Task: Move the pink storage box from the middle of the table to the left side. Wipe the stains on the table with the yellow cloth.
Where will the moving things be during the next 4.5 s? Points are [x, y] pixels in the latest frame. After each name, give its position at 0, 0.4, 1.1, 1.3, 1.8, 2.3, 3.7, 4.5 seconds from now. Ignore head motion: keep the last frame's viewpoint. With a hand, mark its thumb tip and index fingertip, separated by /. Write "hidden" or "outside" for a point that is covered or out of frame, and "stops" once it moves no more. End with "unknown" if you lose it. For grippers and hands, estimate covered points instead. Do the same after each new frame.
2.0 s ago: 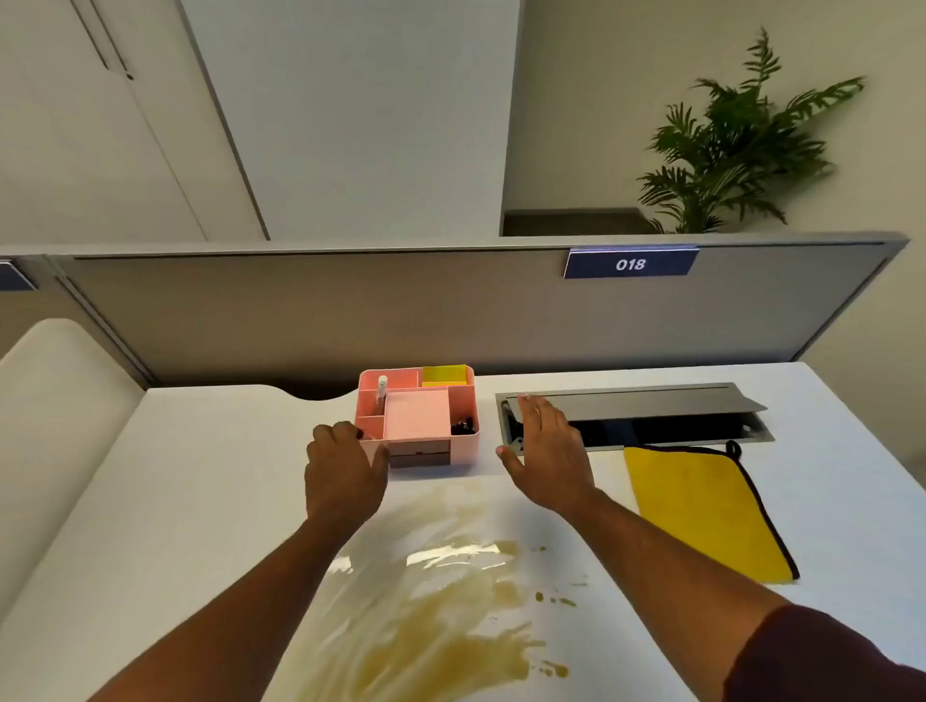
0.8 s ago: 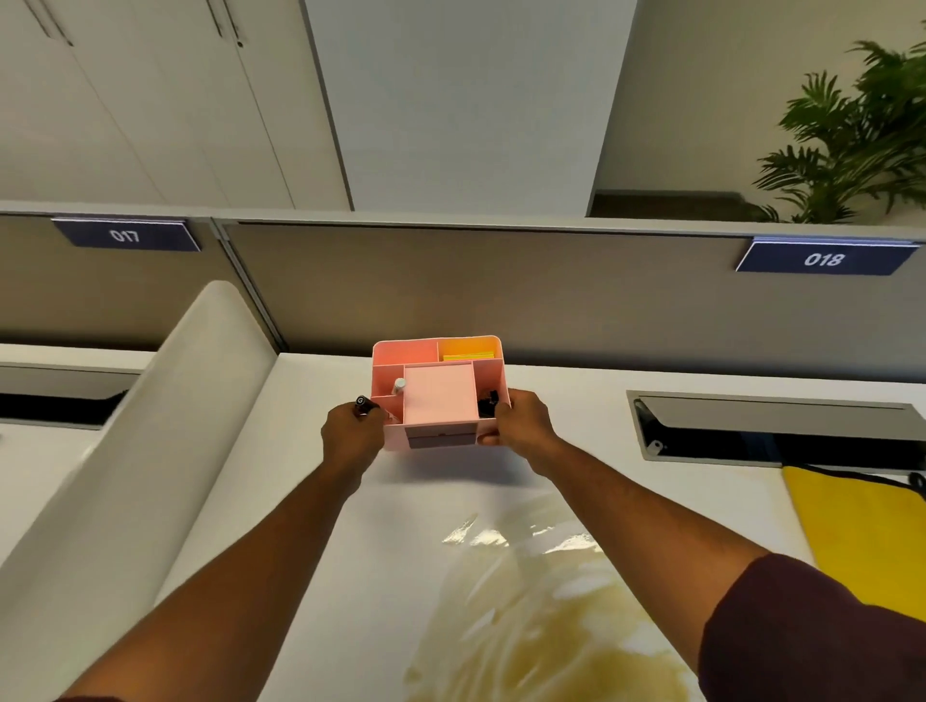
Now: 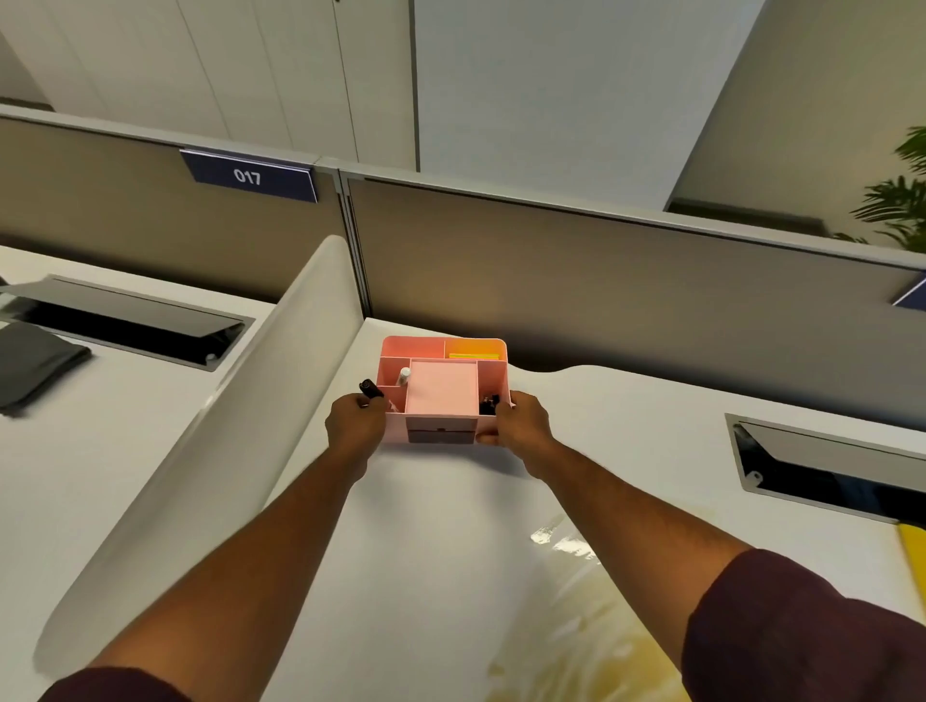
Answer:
pink storage box: [443, 391] [424, 384] stops
yellow cloth with black trim: [916, 557] [916, 557] [916, 557] [916, 557] [916, 557] outside [744, 615] [745, 680]
left hand: [374, 395]/[386, 411] [418, 417]/[394, 431] [682, 588]/[636, 573] [802, 657]/[765, 647] outside outside/[921, 603] outside/[747, 646] [521, 640]/[513, 616]
right hand: [500, 404]/[499, 394] [535, 405]/[543, 409] [790, 577]/[770, 597] [905, 656]/[885, 677] outside outside [901, 695]/[903, 645] outside/[747, 630]

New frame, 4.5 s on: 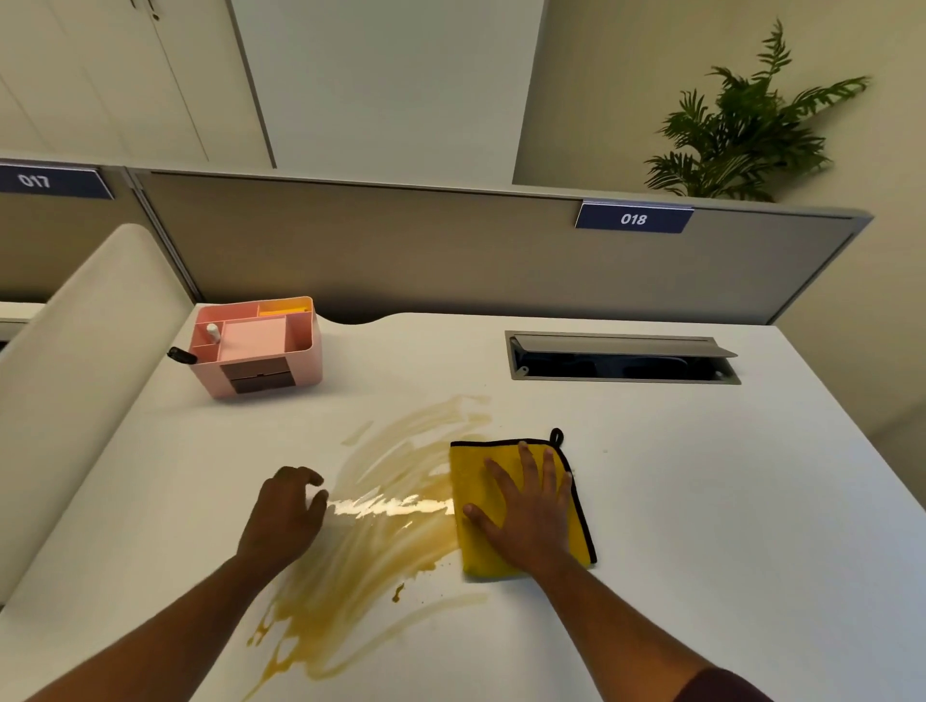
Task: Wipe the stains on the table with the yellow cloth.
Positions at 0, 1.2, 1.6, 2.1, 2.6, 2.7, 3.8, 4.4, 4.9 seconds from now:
yellow cloth with black trim: [518, 508] [554, 429] [475, 405] [473, 376] [420, 394] [401, 421] [458, 378] [378, 465] [540, 523]
left hand: [317, 499]/[313, 487] [329, 432]/[320, 401] [329, 434]/[321, 400] [327, 435]/[320, 401] [327, 433]/[321, 399] [325, 432]/[321, 399] [319, 436]/[320, 401] [313, 443]/[317, 411] [290, 517]/[287, 478]
right hand: [468, 504]/[490, 459] [510, 407]/[545, 385] [434, 393]/[460, 367] [447, 367]/[461, 342] [383, 399]/[392, 368] [369, 423]/[375, 388] [418, 371]/[433, 344] [353, 480]/[351, 438] [505, 522]/[517, 477]

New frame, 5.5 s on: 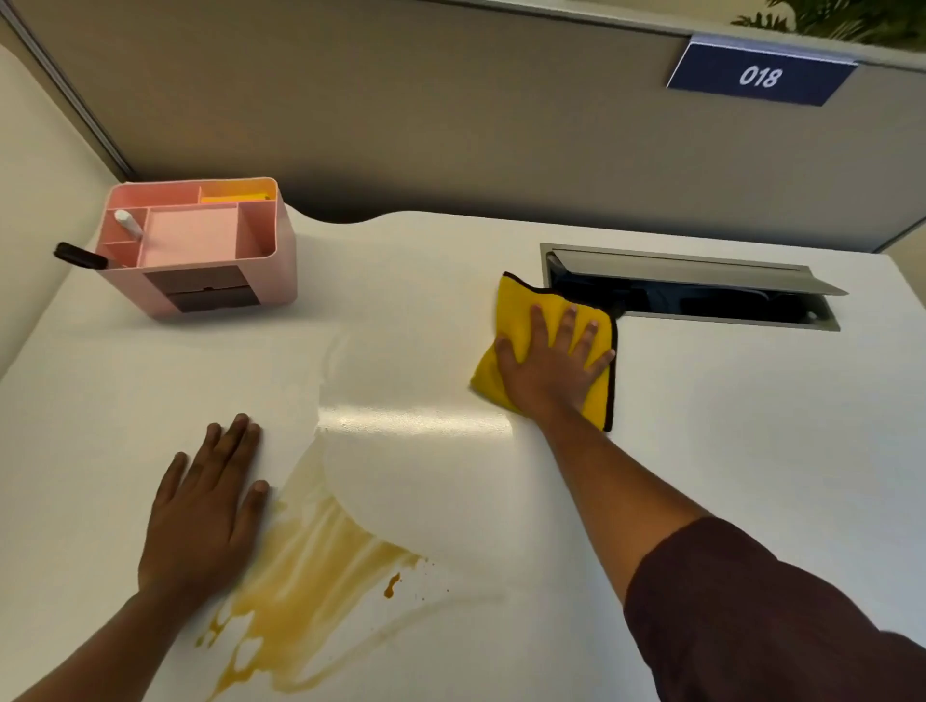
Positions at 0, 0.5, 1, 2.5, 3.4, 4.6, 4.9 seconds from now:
yellow cloth with black trim: [550, 352] [605, 354] [507, 434] [459, 377] [221, 611] [375, 637] [431, 489]
left hand: [254, 484]/[248, 430] [256, 485]/[250, 431] [256, 484]/[250, 430] [124, 517]/[125, 462] [73, 539]/[101, 479] [119, 623]/[115, 559] [120, 566]/[103, 510]
right hand: [506, 337]/[543, 311] [575, 348]/[590, 311] [467, 446]/[472, 393] [399, 361]/[438, 326] [153, 647]/[151, 575] [302, 644]/[308, 566] [364, 454]/[397, 405]

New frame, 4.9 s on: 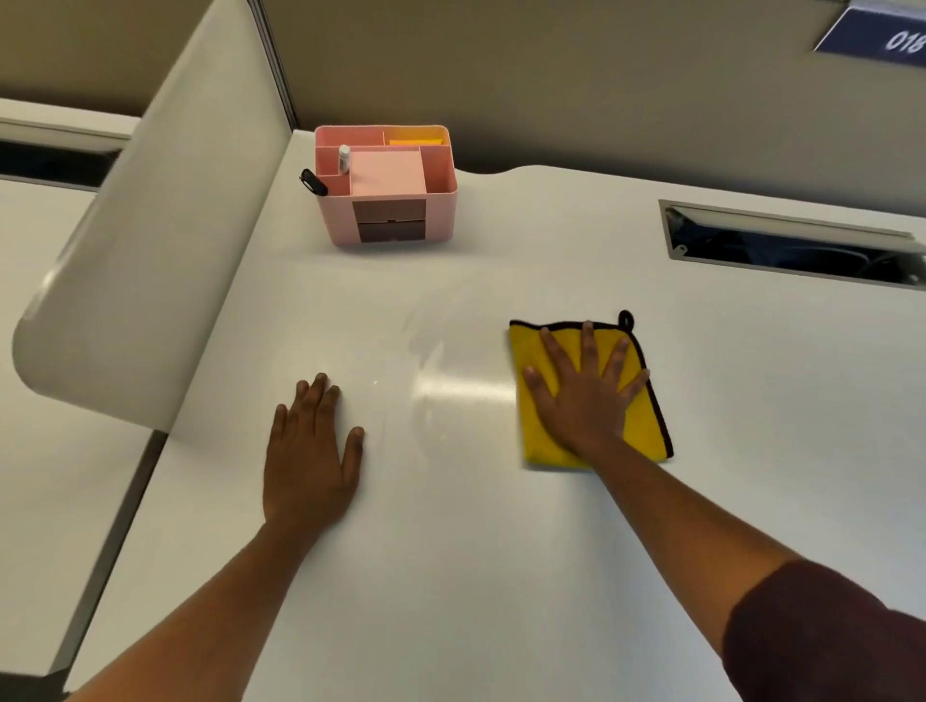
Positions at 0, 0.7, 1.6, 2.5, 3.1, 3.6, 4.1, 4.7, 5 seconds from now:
yellow cloth with black trim: [587, 395] [416, 421] [792, 499] [819, 506] [840, 341] [721, 463] [808, 357] [833, 468] outside
left hand: [352, 431]/[328, 391] [323, 418]/[300, 370] [476, 460]/[442, 405] [616, 403]/[584, 356] [617, 398]/[591, 346] [611, 395]/[585, 351] [616, 396]/[590, 347] [641, 405]/[605, 369] [791, 475]/[754, 423]
right hand: [531, 363]/[552, 326] [356, 437]/[355, 382] [729, 462]/[750, 425] [752, 477]/[766, 431] [797, 303]/[822, 288] [682, 462]/[683, 405] [766, 324]/[781, 304] [781, 457]/[783, 407] outside

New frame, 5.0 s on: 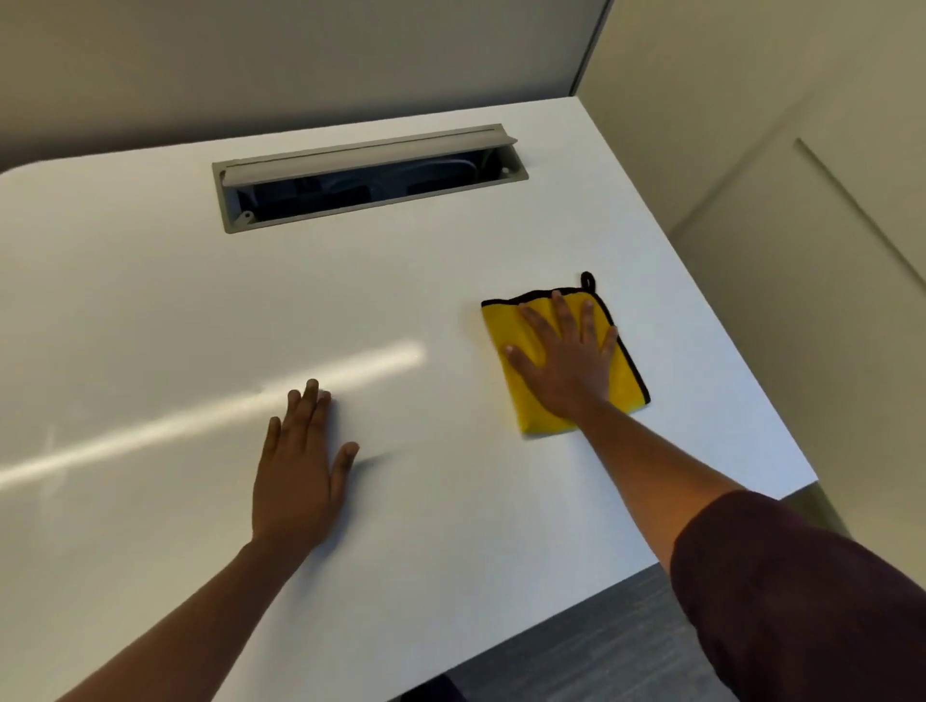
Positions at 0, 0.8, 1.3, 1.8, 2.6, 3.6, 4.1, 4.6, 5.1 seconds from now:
yellow cloth with black trim: [563, 360] [406, 601] [231, 670] outside [339, 496] [189, 602] [115, 357] outside outside
left hand: [344, 446]/[319, 399] [253, 564]/[233, 500] outside outside outside outside outside outside outside
right hand: [518, 349]/[537, 310] [320, 599]/[349, 523] [151, 686]/[178, 595] outside/[136, 624] [268, 460]/[334, 417] [120, 630]/[124, 541] [12, 352]/[90, 297] outside outside

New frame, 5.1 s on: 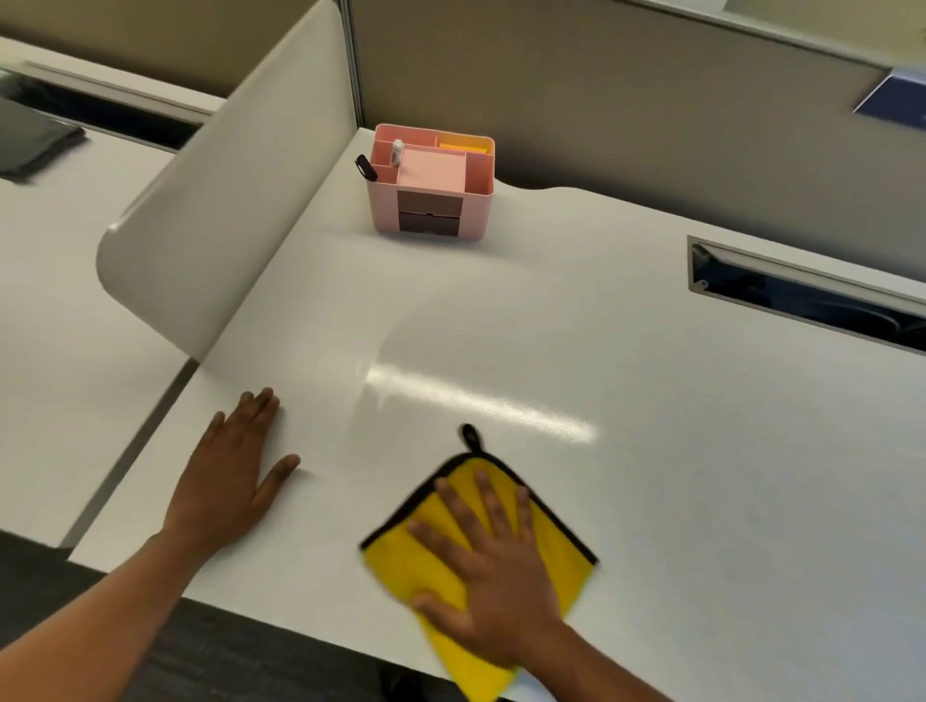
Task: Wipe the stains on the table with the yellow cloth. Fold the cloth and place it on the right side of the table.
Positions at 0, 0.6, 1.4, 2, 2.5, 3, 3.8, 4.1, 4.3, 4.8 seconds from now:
yellow cloth with black trim: [477, 569] [434, 391] [560, 574] [540, 641] [505, 629] [507, 633] [756, 563] [843, 519] [868, 475] [884, 406]
left hand: [294, 456]/[271, 401] [279, 463]/[261, 405] [471, 547]/[455, 481] [463, 552]/[474, 497] [454, 562]/[439, 533] [487, 572]/[455, 541] [735, 522]/[707, 497] [803, 464]/[791, 440] [835, 428]/[817, 402] [842, 369]/[808, 339]
right hand: [420, 593]/[417, 519] [374, 372]/[408, 332] [494, 552]/[526, 492] [486, 587]/[531, 538] [538, 600]/[581, 557] [551, 596]/[569, 602] [803, 568]/[799, 525] [897, 533]/[904, 487] [923, 489]/[922, 451] outside

